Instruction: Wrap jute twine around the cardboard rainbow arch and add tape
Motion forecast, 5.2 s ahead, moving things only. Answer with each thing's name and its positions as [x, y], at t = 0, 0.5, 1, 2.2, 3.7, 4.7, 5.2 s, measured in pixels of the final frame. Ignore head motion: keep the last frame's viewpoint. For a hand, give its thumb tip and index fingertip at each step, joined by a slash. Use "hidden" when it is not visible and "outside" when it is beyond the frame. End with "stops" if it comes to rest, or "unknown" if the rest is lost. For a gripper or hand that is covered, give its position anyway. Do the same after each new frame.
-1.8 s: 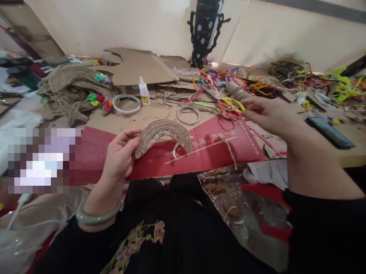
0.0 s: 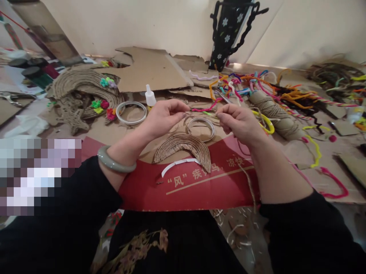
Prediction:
short jute twine strand: [202, 113] [201, 114] [205, 120] [197, 112] [215, 125] [216, 122] [215, 125]
left hand: [185, 116]/[190, 113] [190, 120]/[193, 113] [192, 120]/[192, 120] [167, 90]/[159, 88] [199, 126]/[198, 135] [202, 129]/[199, 137] [200, 128]/[194, 136]
right hand: [213, 115]/[216, 118] [205, 122]/[209, 128] [198, 129]/[197, 118] [236, 97]/[230, 110] [228, 102]/[225, 114] [229, 101]/[221, 111] [227, 104]/[223, 113]

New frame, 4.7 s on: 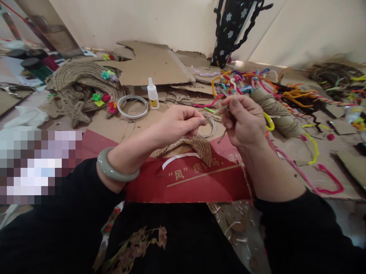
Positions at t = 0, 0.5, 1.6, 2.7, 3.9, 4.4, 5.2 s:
short jute twine strand: [218, 116] [217, 119] [282, 257] [238, 210] [221, 196] [231, 196] [215, 190]
left hand: [204, 123]/[201, 130] [201, 122]/[195, 130] [241, 231]/[250, 242] [249, 221]/[229, 216] [194, 196]/[195, 202] [195, 196]/[194, 201] [186, 195]/[184, 201]
right hand: [231, 94]/[223, 105] [229, 97]/[225, 107] outside/[295, 235] [239, 207]/[238, 211] [238, 195]/[232, 198] [302, 195]/[293, 194] [238, 190]/[228, 187]

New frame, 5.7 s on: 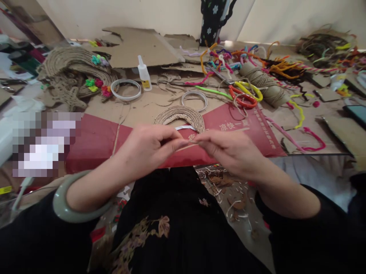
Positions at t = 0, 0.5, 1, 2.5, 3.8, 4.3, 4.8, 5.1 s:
jute-covered cardboard arch: [180, 113] [181, 113] [201, 85] [204, 89] [204, 98] [194, 94] [192, 94] [190, 93]
short jute twine strand: [192, 142] [190, 90] [200, 73] [203, 77] [202, 73] [191, 98] [190, 100] [189, 101]
left hand: [186, 139]/[181, 146] [172, 117]/[173, 109] [189, 91]/[185, 77] [183, 106]/[188, 96] [183, 106]/[184, 105] [185, 104]/[183, 103] [187, 102]/[185, 100] [188, 104]/[184, 100]
right hand: [201, 139]/[192, 143] [190, 91]/[188, 96] [201, 76]/[198, 82] [205, 78]/[201, 81] [205, 78]/[200, 73] [193, 94]/[188, 99] [191, 97]/[187, 103] [190, 98]/[187, 103]

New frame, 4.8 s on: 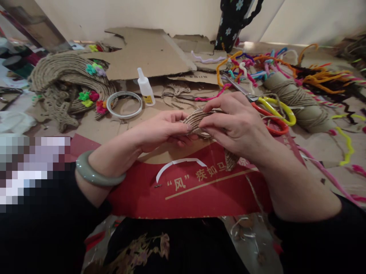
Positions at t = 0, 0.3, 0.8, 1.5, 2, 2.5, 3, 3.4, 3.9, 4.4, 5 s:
jute-covered cardboard arch: [203, 119] [202, 118] [200, 119] [199, 118] [199, 117] [206, 109] [214, 111] [206, 110] [207, 109] [209, 105] [209, 107]
short jute twine strand: [200, 127] [199, 128] [198, 130] [197, 129] [198, 127] [201, 125] [225, 111] [207, 117] stops
left hand: [197, 131]/[193, 126] [197, 133]/[193, 127] [196, 138]/[194, 127] [195, 139]/[193, 127] [193, 138]/[196, 130] [195, 135]/[199, 129] [193, 135]/[196, 129] [192, 133]/[197, 126] [195, 134]/[197, 126] stops
right hand: [202, 125]/[197, 130] [201, 126]/[196, 130] [200, 127]/[196, 131] [199, 128]/[197, 132] [198, 125]/[197, 131] [202, 122]/[204, 128] [231, 97]/[234, 101] [210, 116]/[205, 111] [210, 116]/[205, 122] [214, 115]/[212, 124] [215, 115]/[212, 124]

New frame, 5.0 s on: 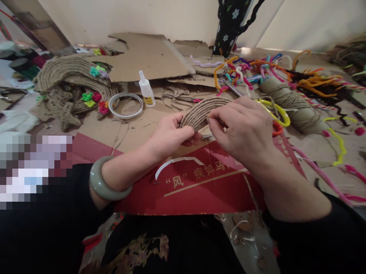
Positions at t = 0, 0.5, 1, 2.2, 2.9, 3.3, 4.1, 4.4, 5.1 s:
jute-covered cardboard arch: [206, 107] [206, 108] [208, 110] [204, 120] [193, 114] [196, 114] [196, 111] stops
short jute twine strand: [207, 119] [208, 119] [209, 120] [201, 132] [201, 124] [203, 121] stops
left hand: [194, 134]/[198, 128] [194, 134]/[198, 128] [193, 135]/[198, 128] [195, 138]/[196, 137] [189, 130]/[191, 128] [191, 132]/[191, 130] [191, 130]/[191, 129] [193, 133]/[192, 131] [195, 132]/[193, 133]
right hand: [212, 115]/[209, 124] [212, 115]/[214, 121] [210, 118]/[212, 101] [205, 129]/[201, 114] [204, 123]/[195, 121] [206, 119]/[200, 123] [206, 122]/[204, 125] [207, 121]/[207, 126] [209, 118]/[210, 126]

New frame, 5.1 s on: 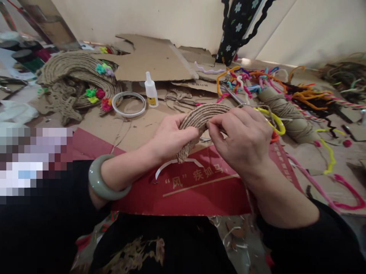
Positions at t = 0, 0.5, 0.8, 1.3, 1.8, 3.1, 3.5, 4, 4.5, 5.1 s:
jute-covered cardboard arch: [202, 114] [202, 115] [204, 114] [202, 122] [198, 129] [199, 116] [200, 115] [200, 116] [202, 116] [196, 127]
short jute twine strand: [207, 123] [208, 122] [208, 123] [205, 131] [201, 138] [209, 125] [210, 122] [211, 123] [212, 121] [202, 135]
left hand: [197, 134]/[195, 134] [198, 135]/[197, 135] [197, 135]/[199, 135] [200, 138]/[198, 138] [200, 144]/[198, 143] [197, 133]/[198, 130] [198, 133]/[199, 132] [199, 134]/[200, 132] [201, 134]/[202, 130] [201, 142]/[200, 139]
right hand: [212, 121]/[211, 130] [211, 121]/[212, 129] [211, 120]/[218, 113] [208, 130]/[205, 113] [204, 135]/[198, 121] [214, 123]/[210, 128] [217, 120]/[213, 127] [217, 121]/[211, 127] [216, 120]/[214, 118] [204, 132]/[202, 128]

